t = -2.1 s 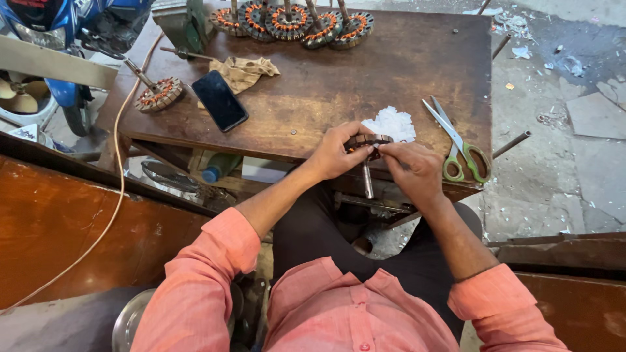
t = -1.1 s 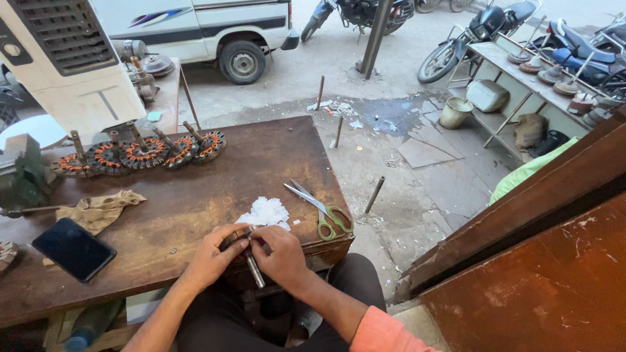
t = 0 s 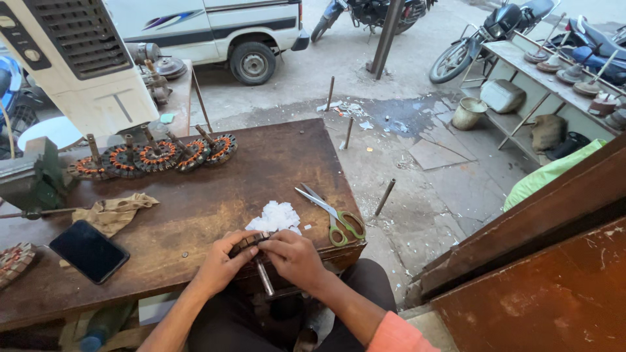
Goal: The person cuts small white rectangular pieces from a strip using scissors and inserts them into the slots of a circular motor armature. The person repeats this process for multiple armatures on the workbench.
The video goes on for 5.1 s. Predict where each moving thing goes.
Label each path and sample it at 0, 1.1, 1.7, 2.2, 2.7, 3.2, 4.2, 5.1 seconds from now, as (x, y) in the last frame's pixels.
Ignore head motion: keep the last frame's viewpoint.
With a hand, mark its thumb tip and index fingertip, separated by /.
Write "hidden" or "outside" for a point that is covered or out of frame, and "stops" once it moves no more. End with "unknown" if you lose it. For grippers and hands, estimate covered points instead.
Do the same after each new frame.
circular motor armature with orange windings: (250, 243) (247, 245) (246, 251) (254, 264) (260, 265) (260, 264) (258, 247) (252, 254)
left hand: (255, 250)/(259, 233) (251, 253)/(255, 238) (252, 257)/(252, 240) (258, 273)/(256, 255) (261, 274)/(258, 259) (259, 274)/(257, 258) (256, 256)/(257, 237) (249, 264)/(249, 247)
right hand: (268, 250)/(263, 244) (262, 248)/(262, 230) (260, 254)/(261, 235) (267, 266)/(264, 249) (271, 267)/(267, 252) (271, 267)/(267, 251) (265, 249)/(261, 234) (256, 259)/(258, 241)

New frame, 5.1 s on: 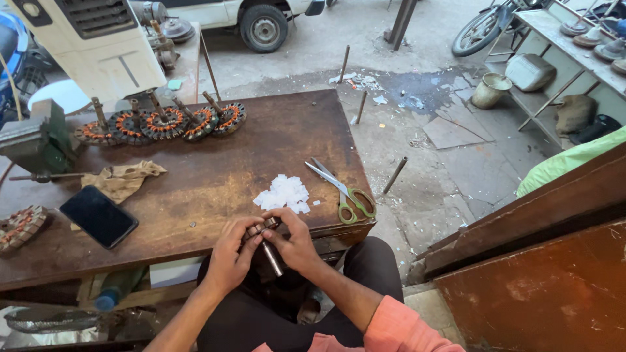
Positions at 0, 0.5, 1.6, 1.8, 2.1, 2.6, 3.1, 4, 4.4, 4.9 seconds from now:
circular motor armature with orange windings: (261, 230) (265, 242) (250, 228) (253, 224) (252, 218) (256, 221) (236, 209) (231, 217) stops
small white insulation piece: hidden hidden hidden hidden hidden (302, 216) (302, 220) (332, 221) (330, 235) (316, 231)
left hand: (259, 239)/(259, 223) (259, 255)/(256, 232) (243, 237)/(245, 220) (243, 236)/(245, 219) (246, 220)/(240, 205) (252, 227)/(248, 212) (226, 196)/(226, 192) (311, 240)/(299, 207) (296, 239)/(296, 220) (299, 230)/(303, 224)
right hand: (266, 234)/(267, 217) (268, 246)/(268, 228) (259, 233)/(254, 221) (260, 228)/(257, 216) (293, 205)/(298, 195) (297, 235)/(306, 206) (312, 235)/(302, 224) (335, 220)/(334, 214) (334, 235)/(334, 229) (321, 233)/(318, 224)

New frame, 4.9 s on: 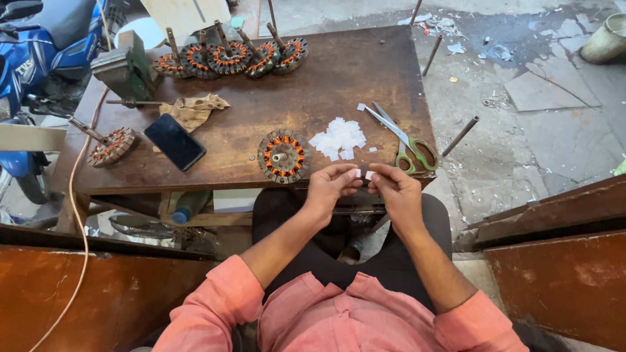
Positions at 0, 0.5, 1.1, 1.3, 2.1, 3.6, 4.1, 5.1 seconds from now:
green-handled scissors: (404, 139) (404, 139) (404, 139) (404, 139) (404, 139) (418, 148) (404, 205) (377, 206)
small white insulation piece: (370, 175) (364, 178) (368, 179) (376, 180) (390, 207) (353, 172) (371, 171) (379, 180)
small white insulation piece: (358, 173) (355, 178) (364, 180) (372, 180) (389, 206) (352, 172) (370, 171) (378, 180)
left hand: (352, 172)/(356, 167) (352, 179)/(358, 171) (359, 184)/(363, 179) (368, 180)/(372, 175) (381, 205)/(392, 204) (349, 177)/(352, 172) (364, 174)/(369, 170) (374, 183)/(376, 176)
right hand: (375, 178)/(373, 168) (370, 179)/(369, 167) (369, 183)/(370, 172) (379, 180)/(375, 179) (397, 204)/(384, 205) (422, 178)/(439, 149) (395, 214)/(415, 181) (371, 255)/(394, 188)

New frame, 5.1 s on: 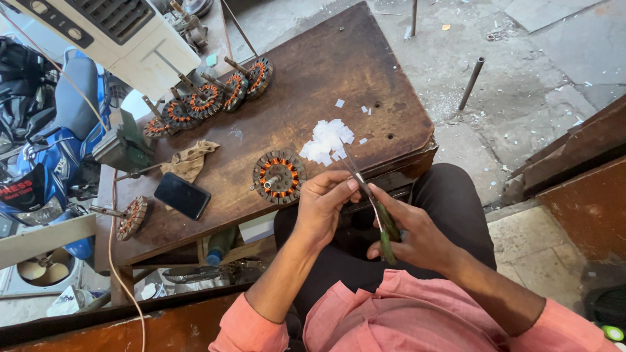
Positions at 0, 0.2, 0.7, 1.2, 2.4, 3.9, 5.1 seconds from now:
green-handled scissors: (373, 200) (372, 200) (373, 200) (382, 117) (391, 119) stops
small white insulation piece: (356, 180) (356, 179) (358, 182) (353, 207) (364, 209) (370, 204) (369, 207)
small white insulation piece: (355, 180) (355, 179) (357, 182) (353, 207) (363, 209) (369, 204) (368, 207)
left hand: (351, 185)/(352, 177) (352, 185)/(353, 177) (354, 189)/(357, 181) (353, 214)/(345, 190) (361, 211)/(363, 209) (366, 207)/(368, 205) (366, 210)/(367, 208)
right hand: (370, 258)/(372, 184) (371, 260)/(372, 185) (370, 255)/(373, 184) (392, 140)/(391, 113) (368, 207)/(365, 207) (372, 202)/(369, 203) (374, 210)/(368, 207)

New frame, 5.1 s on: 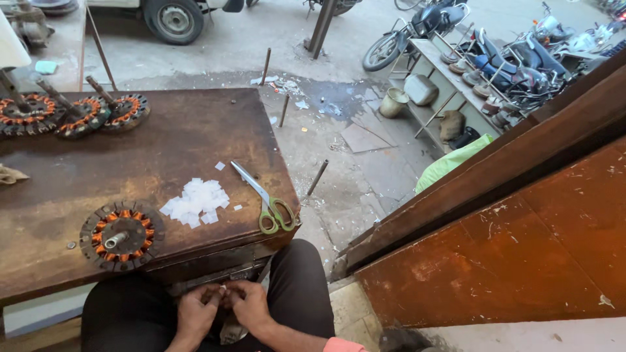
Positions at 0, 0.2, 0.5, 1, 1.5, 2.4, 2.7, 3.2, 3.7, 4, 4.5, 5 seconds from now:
circular motor armature with orange windings: (122, 237) (122, 237) (122, 237) (122, 237) (122, 237) (156, 239) (158, 240) (160, 244) (163, 242) stops
small white insulation piece: (224, 288) (226, 287) (223, 289) (236, 279) (222, 223) (160, 251) (156, 250) (157, 255) (156, 250) (154, 254) (153, 254) hidden
small white insulation piece: (223, 288) (225, 287) (222, 289) (235, 279) (220, 224) hidden hidden hidden hidden hidden hidden hidden
left hand: (220, 292)/(221, 290) (222, 290)/(224, 290) (222, 289)/(225, 292) (212, 278)/(216, 281) (34, 284)/(18, 278) (144, 258)/(137, 234) (148, 257)/(143, 235) (150, 258)/(149, 236) (150, 256)/(149, 238) (152, 257)/(149, 243) (153, 256)/(151, 242) (155, 254)/(153, 239)
right hand: (230, 292)/(224, 289) (229, 292)/(223, 284) (227, 291)/(228, 288) (240, 277)/(239, 274) (224, 225)/(222, 219) (171, 254)/(168, 250) (167, 257)/(163, 252) (172, 257)/(164, 254) (168, 252)/(167, 245) (169, 255)/(163, 249) (169, 256)/(162, 250) (167, 260)/(158, 252)

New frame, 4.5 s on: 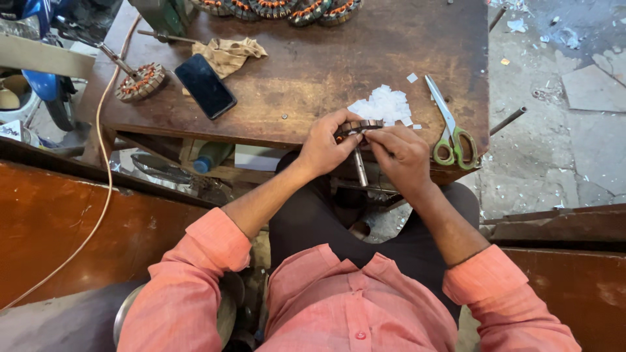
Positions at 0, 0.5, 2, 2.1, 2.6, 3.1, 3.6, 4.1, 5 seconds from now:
circular motor armature with orange windings: (358, 129) (358, 127) (350, 167) (351, 164) (347, 152) (351, 138) (352, 125) (364, 128) (345, 132)
left hand: (358, 136)/(360, 123) (359, 136)/(361, 121) (356, 178)/(353, 154) (357, 177)/(354, 153) (362, 158)/(366, 142) (368, 148)/(368, 128) (360, 133)/(355, 113) (376, 141)/(377, 121) (379, 139)/(382, 119)
right hand: (373, 140)/(370, 132) (370, 143)/(367, 133) (370, 167)/(369, 153) (373, 166)/(370, 151) (371, 155)/(375, 134) (387, 140)/(399, 114) (409, 122)/(420, 119) (420, 117)/(420, 112) (460, 122)/(462, 115)

